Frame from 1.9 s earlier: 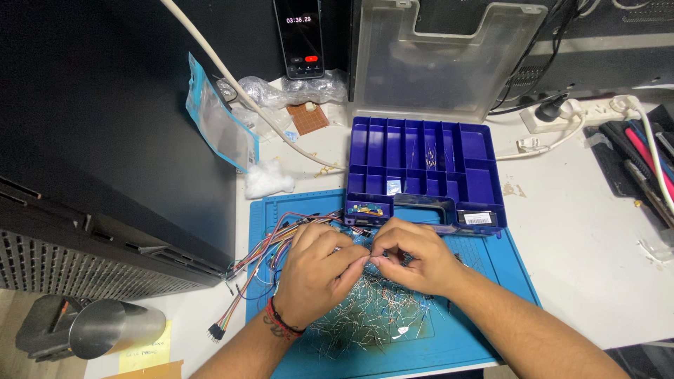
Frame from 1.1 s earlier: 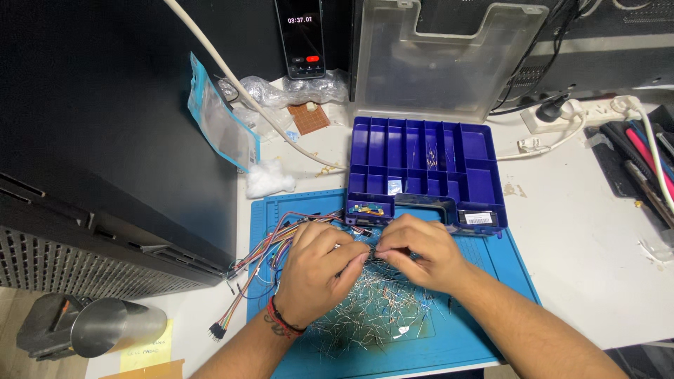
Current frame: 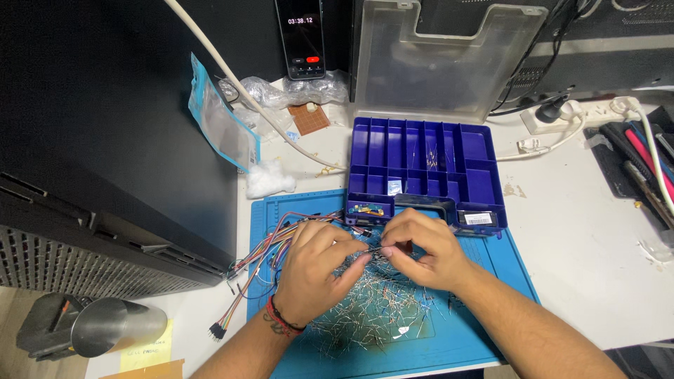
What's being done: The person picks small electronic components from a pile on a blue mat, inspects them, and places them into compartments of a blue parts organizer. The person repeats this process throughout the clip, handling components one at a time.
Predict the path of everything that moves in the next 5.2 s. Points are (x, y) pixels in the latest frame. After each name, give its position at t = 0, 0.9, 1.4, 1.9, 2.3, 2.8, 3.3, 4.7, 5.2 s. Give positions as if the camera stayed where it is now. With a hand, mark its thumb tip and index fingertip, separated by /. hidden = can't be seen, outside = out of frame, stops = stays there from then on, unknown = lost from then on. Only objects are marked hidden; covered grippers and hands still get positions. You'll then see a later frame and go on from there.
small wire-leaded electronic component: (375, 249) (370, 256) (371, 250) (372, 251) (372, 252) (370, 250) (379, 235) hidden hidden
left hand: (369, 255)/(364, 248) (368, 255)/(360, 257) (365, 250)/(361, 251) (366, 252)/(363, 252) (365, 252)/(364, 254) (365, 251)/(364, 252) (365, 248)/(358, 228) (328, 240)/(351, 245) (300, 221)/(316, 225)
right hand: (383, 248)/(386, 247) (375, 264)/(379, 246) (374, 253)/(379, 248) (377, 250)/(378, 247) (381, 249)/(378, 250) (377, 251)/(375, 248) (382, 236)/(385, 233) (404, 219)/(408, 224) (375, 252)/(413, 269)

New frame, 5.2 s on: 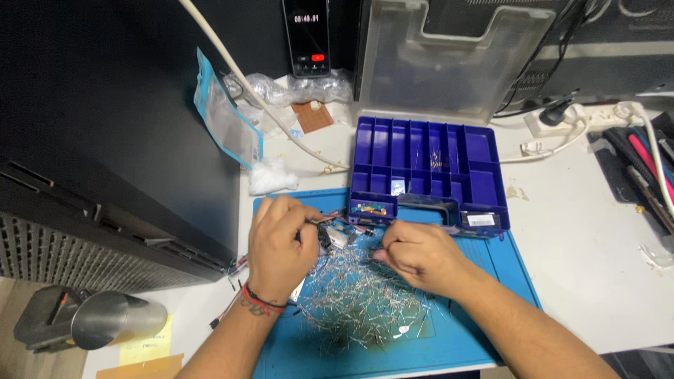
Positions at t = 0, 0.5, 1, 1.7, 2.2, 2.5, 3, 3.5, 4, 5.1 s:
small plastic component bag with white label: (335, 237) (337, 236) (344, 237) (363, 239) (365, 242) (365, 242) (365, 244) (362, 241) (360, 235) (370, 246)
left hand: (303, 217)/(319, 222) (324, 233)/(330, 229) (334, 229)/(334, 228) (350, 236)/(354, 223) (353, 237)/(355, 228) (353, 238)/(356, 229) (353, 236)/(354, 226) (346, 229)/(350, 221) (340, 223)/(345, 217) (361, 245)/(368, 241)
right hand: (378, 250)/(415, 269) (381, 244)/(419, 265) (381, 243)/(413, 260) (377, 242)/(370, 226) (373, 249)/(368, 230) (372, 247)/(370, 239) (372, 251)/(374, 251) (369, 252)/(373, 249) (374, 252)/(379, 235) (375, 243)/(375, 238)

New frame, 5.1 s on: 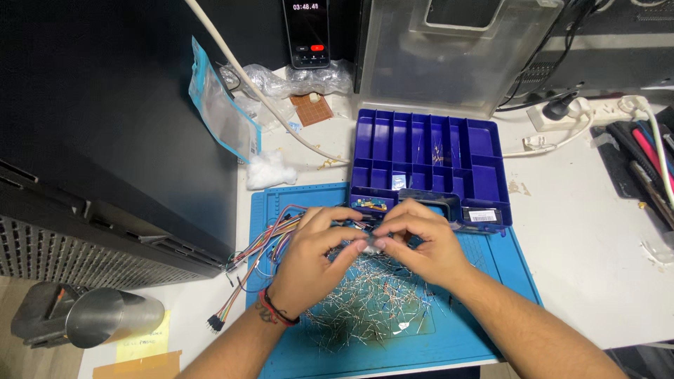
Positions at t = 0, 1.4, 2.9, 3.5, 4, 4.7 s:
small plastic component bag with white label: (371, 243) (377, 238) (374, 254) (376, 256) (376, 257) (380, 261)
left hand: (362, 242)/(368, 238) (362, 248)/(370, 224) (365, 248)/(367, 250) (364, 249)/(365, 255) (365, 251)/(368, 263) (378, 266)/(371, 264)
right hand: (375, 240)/(375, 235) (387, 229)/(384, 230) (377, 255)/(381, 265) (388, 258)/(387, 255) (384, 263)/(385, 260) (390, 255)/(386, 257)

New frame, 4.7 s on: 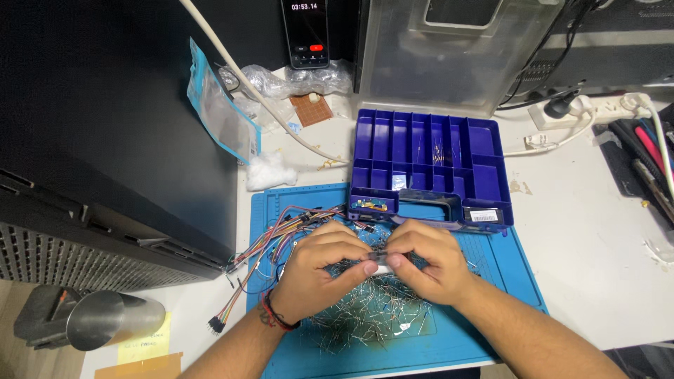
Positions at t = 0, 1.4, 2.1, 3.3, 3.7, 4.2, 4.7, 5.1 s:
small plastic component bag with white label: (380, 261) (366, 234) (375, 251) (394, 195) (392, 195) (392, 193) (384, 199) (378, 201)
left hand: (378, 267)/(372, 265) (356, 238)/(349, 215) (369, 261)/(370, 243) (394, 258)/(366, 208) (397, 249)/(369, 209) (385, 234)/(369, 210) (360, 229)/(358, 216) (372, 240)/(362, 211)
right hand: (391, 256)/(386, 257) (374, 256)/(370, 235) (385, 254)/(379, 245) (403, 197)/(398, 194) (403, 197)/(399, 193) (406, 197)/(402, 193) (398, 200)/(393, 199) (393, 203)/(388, 201)

